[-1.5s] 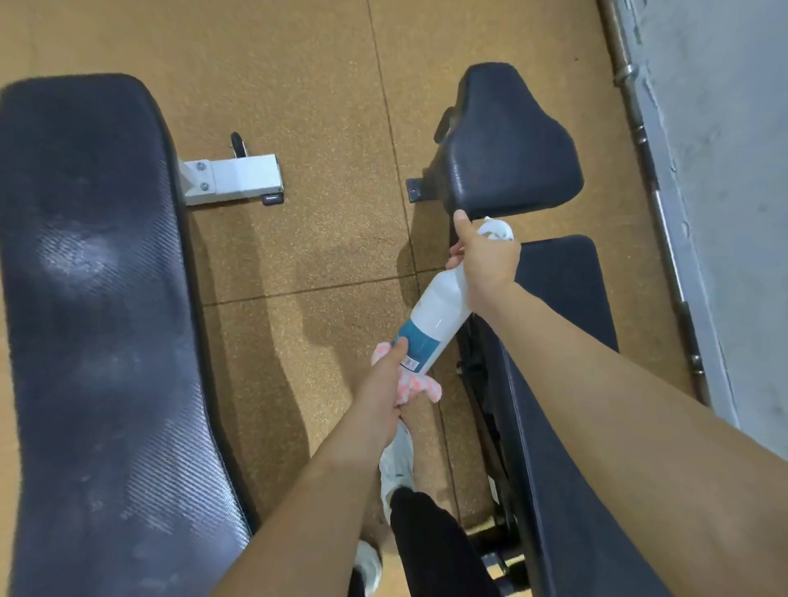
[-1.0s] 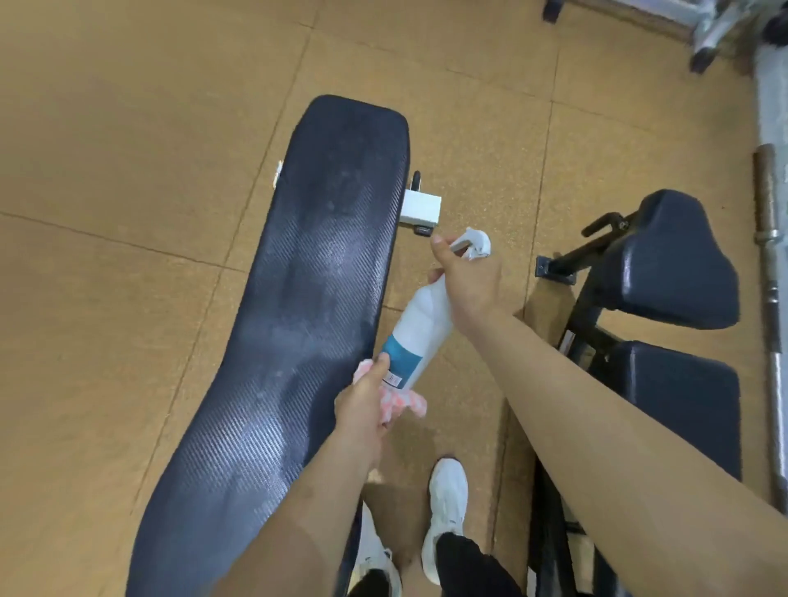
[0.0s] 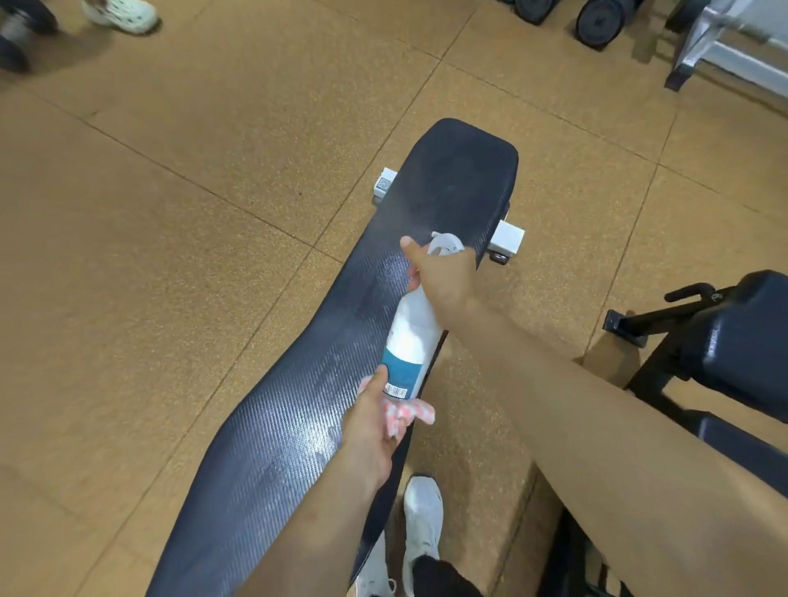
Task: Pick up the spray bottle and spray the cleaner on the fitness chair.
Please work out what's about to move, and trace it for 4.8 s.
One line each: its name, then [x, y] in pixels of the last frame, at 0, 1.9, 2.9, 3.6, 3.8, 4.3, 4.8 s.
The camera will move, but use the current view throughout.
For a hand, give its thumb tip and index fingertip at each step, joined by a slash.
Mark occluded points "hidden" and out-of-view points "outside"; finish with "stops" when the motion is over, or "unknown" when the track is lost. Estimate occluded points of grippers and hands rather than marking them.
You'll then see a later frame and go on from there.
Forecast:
white spray bottle with teal label: [416, 325] outside outside outside outside [512, 461] [561, 326]
pink and white cloth: [404, 414] outside outside outside outside [485, 552] [548, 408]
left hand: [385, 370]/[404, 386] outside outside outside outside [475, 490]/[485, 511] [536, 358]/[541, 383]
right hand: [406, 238]/[418, 258] outside outside outside [464, 506]/[484, 541] [518, 368]/[523, 375] [559, 246]/[562, 263]

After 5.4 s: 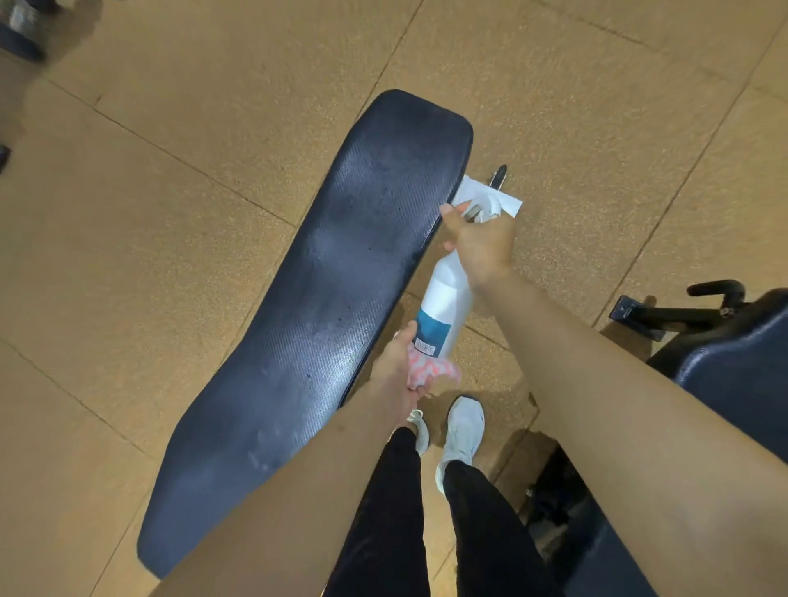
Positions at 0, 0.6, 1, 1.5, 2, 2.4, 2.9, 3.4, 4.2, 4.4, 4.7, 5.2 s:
white spray bottle with teal label: [448, 291] [377, 308] [285, 432] outside outside outside outside outside outside outside outside outside
pink and white cloth: [427, 368] [400, 400] [342, 518] outside outside outside outside outside outside outside outside outside
left hand: [417, 324]/[429, 341] [367, 357]/[405, 367] [303, 474]/[346, 476] outside outside outside outside outside outside outside outside outside
right hand: [445, 206]/[456, 213] [313, 232]/[333, 234] [199, 387]/[221, 377] outside outside outside outside outside outside outside outside outside

